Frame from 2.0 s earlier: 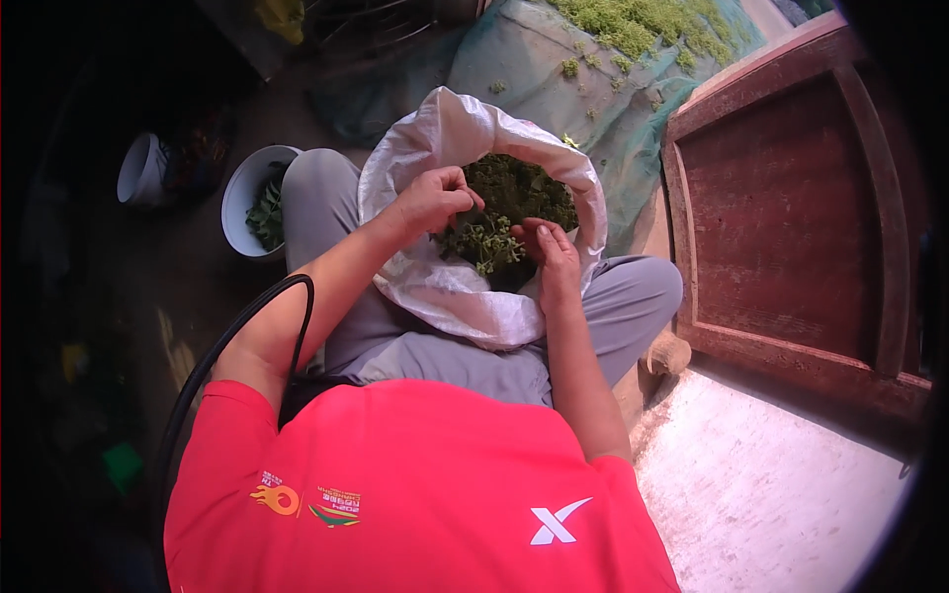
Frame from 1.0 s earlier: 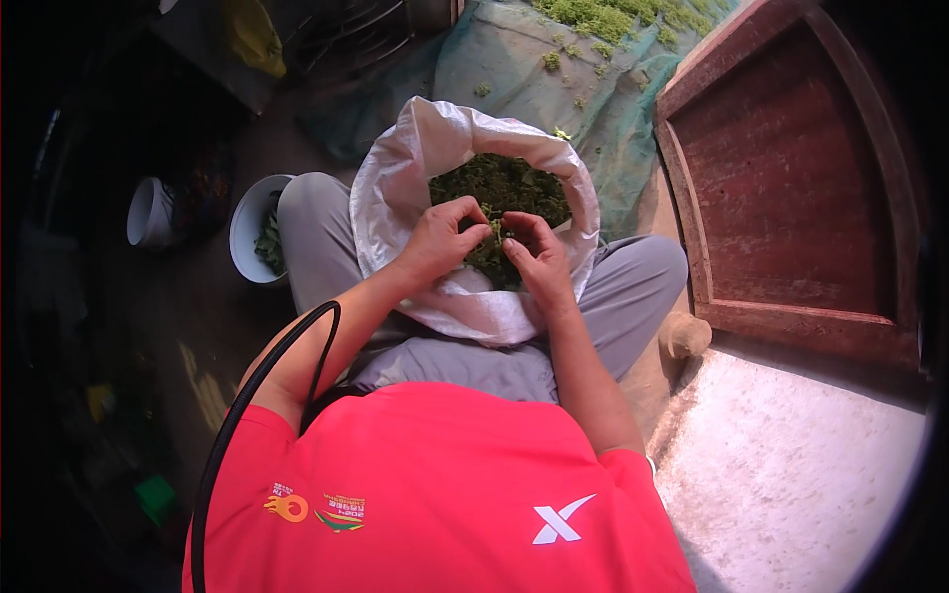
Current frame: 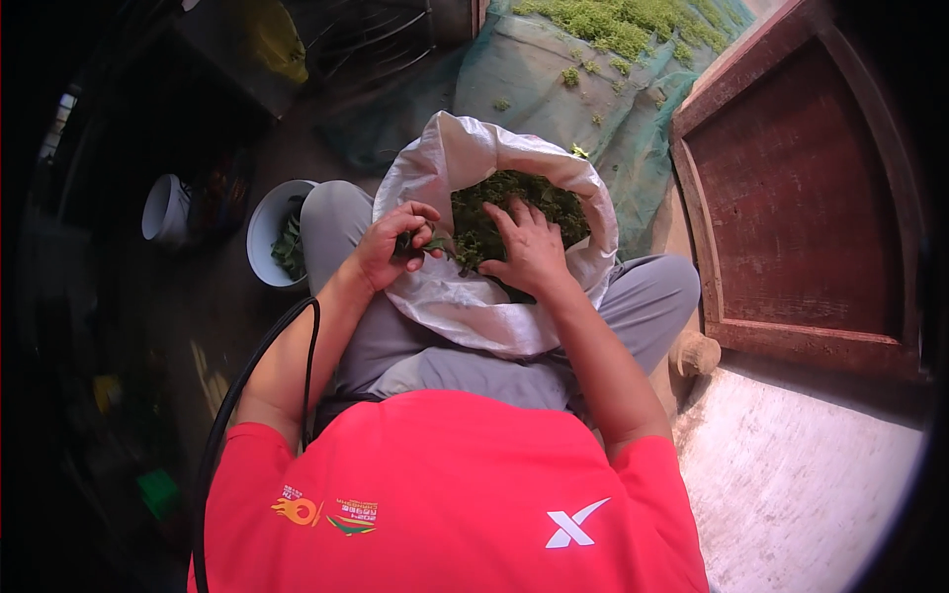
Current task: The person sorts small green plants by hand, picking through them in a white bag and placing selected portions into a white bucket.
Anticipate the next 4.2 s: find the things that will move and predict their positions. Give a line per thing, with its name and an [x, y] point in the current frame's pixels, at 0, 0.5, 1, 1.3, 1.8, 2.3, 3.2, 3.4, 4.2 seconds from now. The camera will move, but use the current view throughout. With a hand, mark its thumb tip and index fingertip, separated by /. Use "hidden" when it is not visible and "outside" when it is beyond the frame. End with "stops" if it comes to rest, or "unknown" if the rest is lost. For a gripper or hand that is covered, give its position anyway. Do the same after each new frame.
small handful of green leaves: [426, 243] [448, 251] [449, 243] [441, 238] hidden hidden hidden hidden hidden
left hand: [422, 216]/[435, 215] [459, 225]/[460, 225] [456, 232]/[451, 233] [442, 214]/[437, 213] [465, 264]/[468, 254] [476, 234]/[477, 245] [488, 244]/[483, 255] [486, 244]/[481, 255] [480, 253]/[472, 254]
right hand: [495, 254]/[500, 208] [539, 265]/[539, 246] [529, 270]/[538, 256] [538, 258]/[547, 247] [520, 276]/[528, 264] [526, 266]/[534, 253] [501, 271]/[510, 266] [487, 279]/[494, 274] [500, 262]/[498, 247]

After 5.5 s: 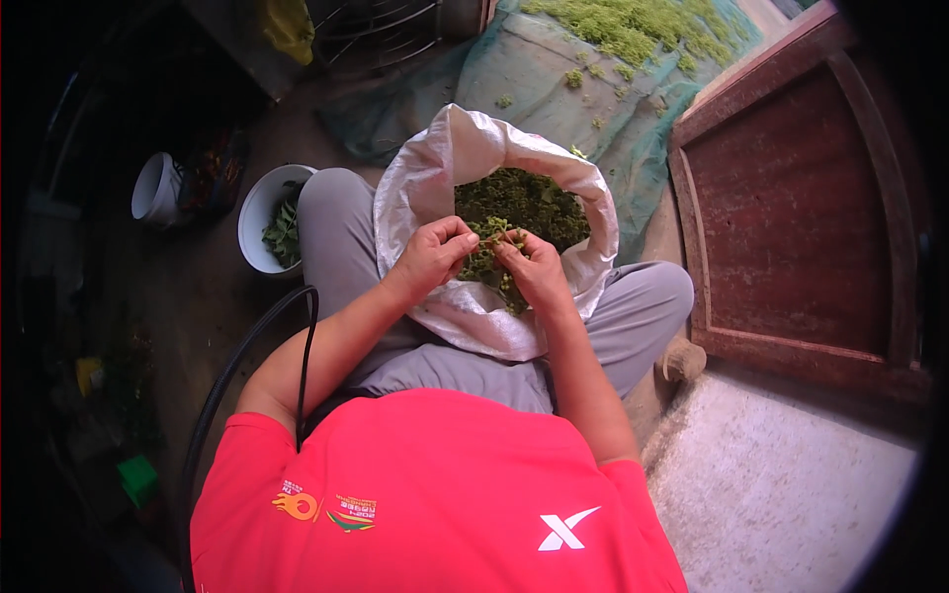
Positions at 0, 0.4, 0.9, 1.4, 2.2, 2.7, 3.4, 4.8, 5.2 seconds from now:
bunch of green peppercorn sprigs: [492, 252] [494, 245] [488, 251] [496, 260] [479, 251] [486, 268] [542, 247] [554, 262] [549, 265]
left hand: [475, 238]/[469, 249] [483, 246]/[475, 254] [475, 235]/[469, 248] [483, 242]/[478, 250] [463, 233]/[457, 242] [465, 257]/[457, 255] [272, 195]/[270, 192] [490, 258]/[496, 247] [490, 260]/[497, 251]
right hand: [500, 244]/[495, 244] [501, 245]/[504, 241] [492, 245]/[495, 250] [510, 234]/[499, 248] [486, 260]/[492, 256] [479, 263]/[492, 262] [556, 227]/[546, 233] [597, 227]/[583, 224] [597, 226]/[582, 222]

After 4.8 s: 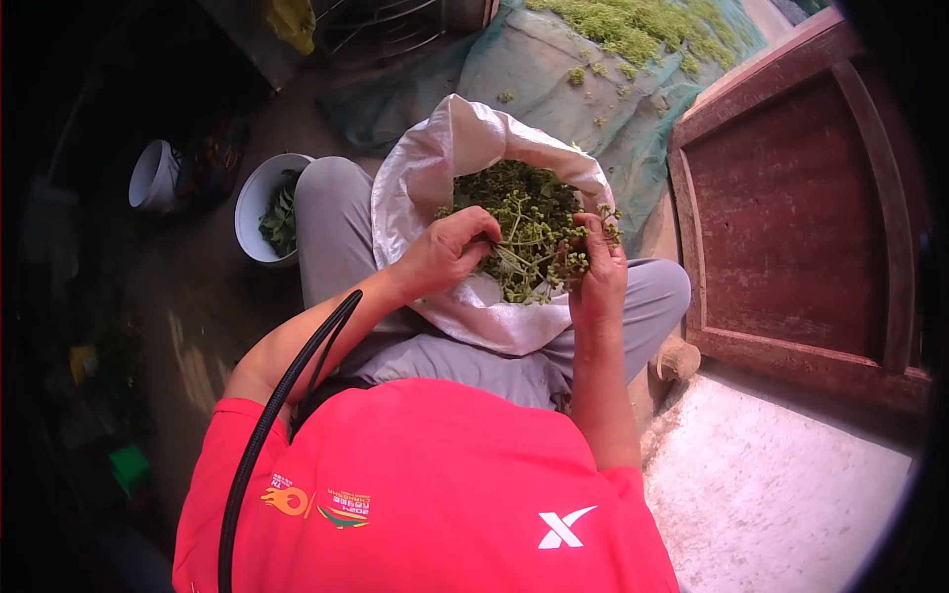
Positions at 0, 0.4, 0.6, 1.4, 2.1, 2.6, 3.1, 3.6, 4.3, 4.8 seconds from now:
bunch of green peppercorn sprigs: [552, 255] [546, 257] [544, 257] [549, 262] [544, 261] [544, 266] [523, 272] [496, 268] [509, 260] [501, 269]
green leaf with stem: hidden [496, 252] [500, 254] [383, 142] hidden hidden hidden hidden hidden hidden
left hand: [488, 250]/[494, 238] [487, 251]/[495, 242] [486, 241]/[492, 234] [372, 166]/[381, 167] [434, 200]/[441, 182] [501, 250]/[505, 239] [483, 248]/[498, 249] [474, 246]/[489, 246] [459, 235]/[469, 230] [474, 240]/[487, 236]
right hand: [596, 222]/[581, 218] [595, 220]/[581, 216] [586, 220]/[569, 218] [585, 236]/[570, 233] [580, 231]/[563, 226] [597, 237]/[580, 234] [555, 247]/[563, 238] [510, 263]/[524, 244] [546, 226]/[544, 227] [500, 255]/[512, 248]

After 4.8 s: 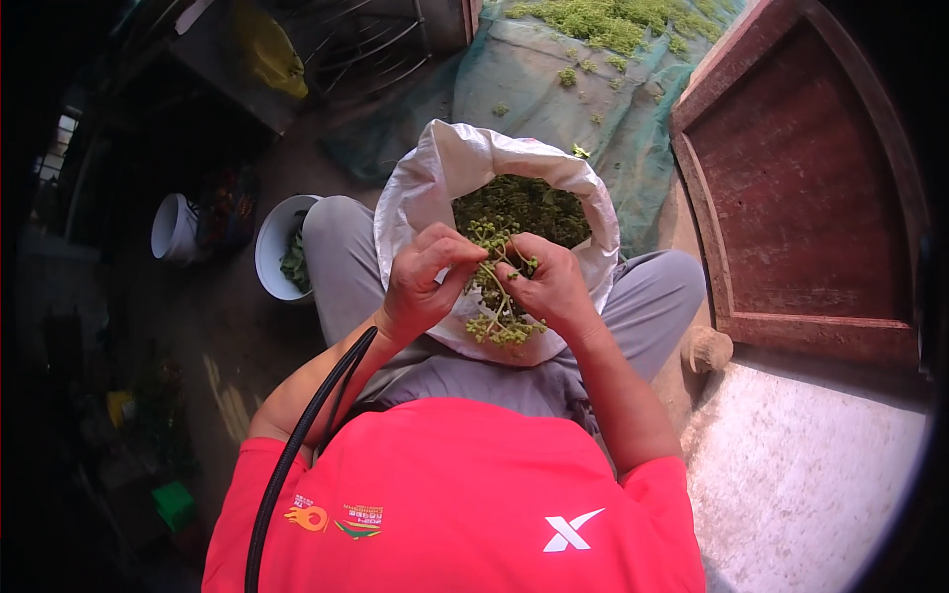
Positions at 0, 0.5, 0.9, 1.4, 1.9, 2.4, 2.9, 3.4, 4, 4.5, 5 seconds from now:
bunch of green peppercorn sprigs: [500, 285] [518, 269] [507, 285] [509, 302] [534, 275] [479, 264] [486, 267] [538, 262] [538, 270] [521, 274] [506, 284]
thin twigs with dark leaves: hidden hidden hidden hidden [452, 240] [434, 224] [443, 230] [423, 254] [473, 278] [432, 247] [468, 283]
left hand: [469, 260]/[478, 254] [469, 264]/[476, 253] [474, 267]/[476, 256] [473, 260]/[473, 255] [453, 239]/[449, 236] [426, 208]/[426, 204] [439, 235]/[438, 228] [438, 227]/[439, 234] [500, 279]/[500, 263] [465, 239]/[463, 239] [476, 268]/[485, 254]
right hand: [498, 271]/[510, 262] [539, 224]/[540, 232] [502, 267]/[503, 270] [500, 282]/[499, 287] [554, 240]/[560, 242] [483, 258]/[489, 245] [487, 251]/[490, 242] [578, 250]/[554, 232] [570, 261]/[546, 241] [541, 253]/[540, 249] [511, 267]/[508, 258]

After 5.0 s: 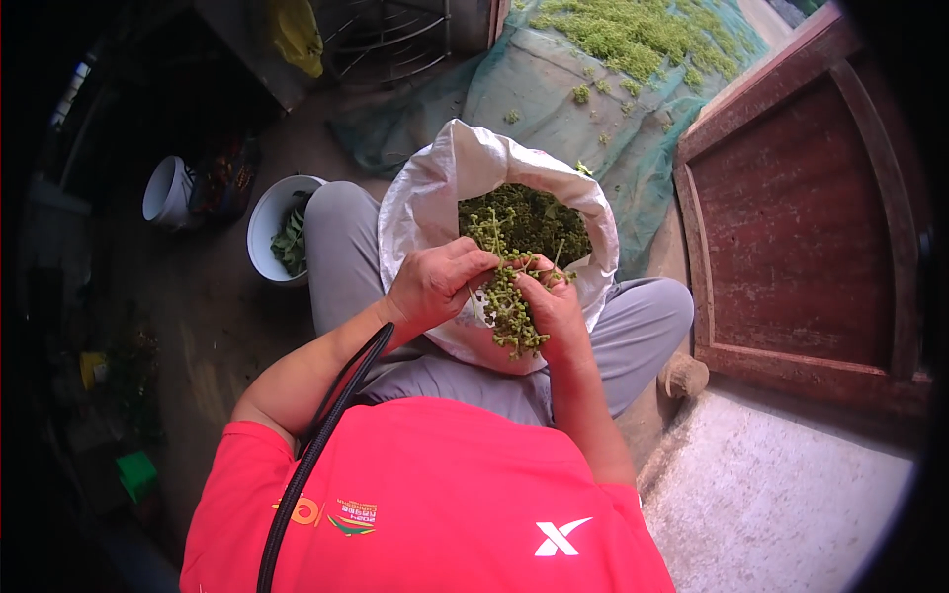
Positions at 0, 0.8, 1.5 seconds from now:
thin twigs with dark leaves: [472, 288] [458, 272] [439, 266]

